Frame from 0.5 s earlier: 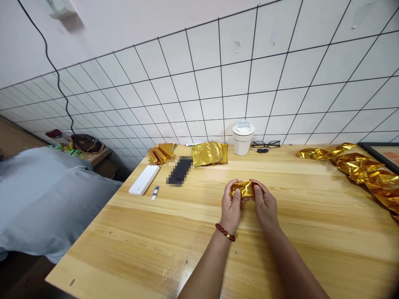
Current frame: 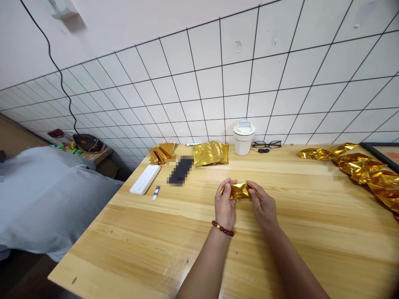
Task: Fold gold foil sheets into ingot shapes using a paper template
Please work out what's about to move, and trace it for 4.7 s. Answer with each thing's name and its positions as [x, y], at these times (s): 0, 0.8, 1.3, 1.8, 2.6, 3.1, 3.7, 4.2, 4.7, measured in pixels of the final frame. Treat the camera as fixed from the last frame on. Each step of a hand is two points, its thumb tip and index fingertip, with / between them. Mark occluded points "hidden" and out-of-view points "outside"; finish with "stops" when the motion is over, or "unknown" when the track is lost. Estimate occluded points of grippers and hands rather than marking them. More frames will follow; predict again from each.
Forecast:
folded gold foil ingot: [240, 191] [244, 190] [242, 191] [242, 188] [237, 199] [242, 197] [249, 185] [245, 187] [242, 192]
left hand: [229, 184]/[230, 180] [231, 186]/[235, 183] [228, 185]/[234, 184] [225, 185]/[228, 178] [232, 184]/[234, 181] [244, 191]/[238, 181] [231, 188]/[230, 176] [238, 187]/[236, 179] [229, 184]/[232, 182]
right hand: [249, 190]/[246, 182] [254, 190]/[247, 184] [253, 191]/[246, 185] [253, 190]/[251, 178] [255, 188]/[248, 187] [246, 191]/[244, 186] [258, 183]/[265, 184] [257, 184]/[252, 179] [252, 188]/[249, 188]

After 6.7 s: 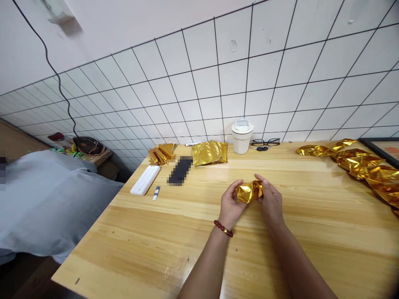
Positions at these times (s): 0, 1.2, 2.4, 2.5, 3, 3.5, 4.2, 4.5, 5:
folded gold foil ingot: [248, 192] [245, 197] [240, 189] [241, 189] [240, 189] [239, 191] [239, 190] [240, 184] [239, 185]
left hand: [257, 201]/[243, 181] [235, 184]/[237, 182] [234, 184]/[235, 181] [234, 184]/[237, 182] [233, 184]/[237, 182] [230, 182]/[237, 184] [234, 185]/[233, 179] [247, 194]/[230, 175] [248, 192]/[234, 177]
right hand: [263, 180]/[254, 176] [251, 185]/[252, 186] [251, 185]/[244, 183] [252, 184]/[245, 183] [250, 184]/[242, 182] [249, 185]/[241, 185] [247, 187]/[240, 184] [252, 184]/[248, 178] [249, 186]/[244, 179]

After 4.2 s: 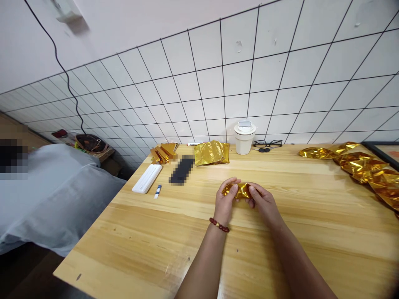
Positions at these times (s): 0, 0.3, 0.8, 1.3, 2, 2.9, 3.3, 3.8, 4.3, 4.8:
folded gold foil ingot: [241, 190] [242, 185] [241, 185] [246, 188] [245, 187] [238, 188] [241, 188] [246, 183] [239, 181] [245, 194]
left hand: [237, 186]/[235, 179] [249, 194]/[232, 175] [250, 193]/[236, 178] [237, 185]/[241, 180] [233, 183]/[236, 177] [225, 181]/[231, 178] [227, 182]/[233, 177] [236, 185]/[231, 175] [233, 183]/[230, 175] [247, 193]/[246, 182]
right hand: [249, 187]/[242, 184] [254, 185]/[250, 179] [251, 186]/[246, 180] [255, 184]/[247, 184] [257, 183]/[248, 181] [250, 188]/[242, 184] [254, 185]/[244, 184] [259, 182]/[256, 177] [255, 187]/[247, 179] [250, 188]/[249, 178]

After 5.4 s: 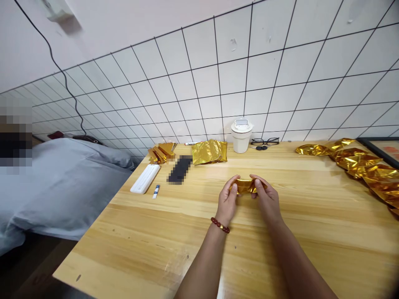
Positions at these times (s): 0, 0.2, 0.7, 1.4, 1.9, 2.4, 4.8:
folded gold foil ingot: [245, 185] [244, 186] [239, 186] [237, 187] [237, 181] [232, 185] [242, 185]
left hand: [237, 184]/[239, 177] [233, 183]/[236, 176] [228, 181]/[227, 178] [227, 180]/[226, 182] [243, 188]/[230, 176] [241, 188]/[229, 175] unknown
right hand: [255, 180]/[251, 177] [255, 181]/[249, 177] [249, 184]/[251, 183] [247, 186]/[252, 189] [249, 183]/[254, 185] [245, 186]/[249, 188] [258, 179]/[249, 176]

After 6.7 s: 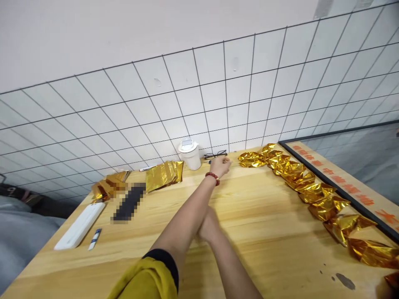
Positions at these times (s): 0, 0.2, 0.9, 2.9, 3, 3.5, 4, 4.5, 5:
gold foil sheet with paper backing: [162, 175] [162, 175] [162, 176] [189, 229] [188, 233] [183, 222] [192, 221] [189, 234] [193, 232]
left hand: [233, 162]/[230, 162] [177, 174]/[178, 173] [163, 187]/[167, 185] [156, 216]/[173, 213] [166, 224]/[175, 217] [171, 226]/[175, 215] [173, 222]/[177, 217] [175, 231]/[179, 219] [171, 236]/[170, 206]
right hand: [191, 212]/[189, 215] [192, 210]/[189, 214] [191, 210]/[190, 215] [201, 210]/[201, 208] [197, 215]/[197, 207] [202, 226]/[209, 203] [204, 223]/[205, 212] [200, 231]/[201, 216] [208, 222]/[211, 222]

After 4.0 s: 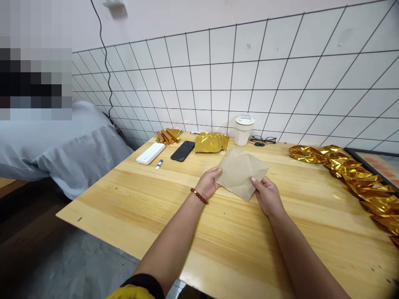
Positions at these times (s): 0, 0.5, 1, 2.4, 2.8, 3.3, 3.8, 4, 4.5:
gold foil sheet with paper backing: [241, 174] [237, 181] [241, 181] [240, 170] [258, 159] [230, 180] [230, 183] [229, 176] [230, 182]
left hand: [223, 169]/[226, 168] [227, 174]/[228, 169] [225, 175]/[223, 157] [226, 170]/[225, 166] [222, 165]/[221, 161] [219, 169]/[224, 164] [223, 168]/[225, 167] [217, 163]/[219, 163] [221, 169]/[225, 166]
right hand: [252, 178]/[251, 173] [248, 182]/[247, 175] [254, 180]/[258, 181] [254, 177]/[255, 170] [262, 176]/[266, 169] [254, 184]/[248, 183] [247, 181]/[248, 180] [248, 181]/[249, 173] [249, 185]/[248, 172]

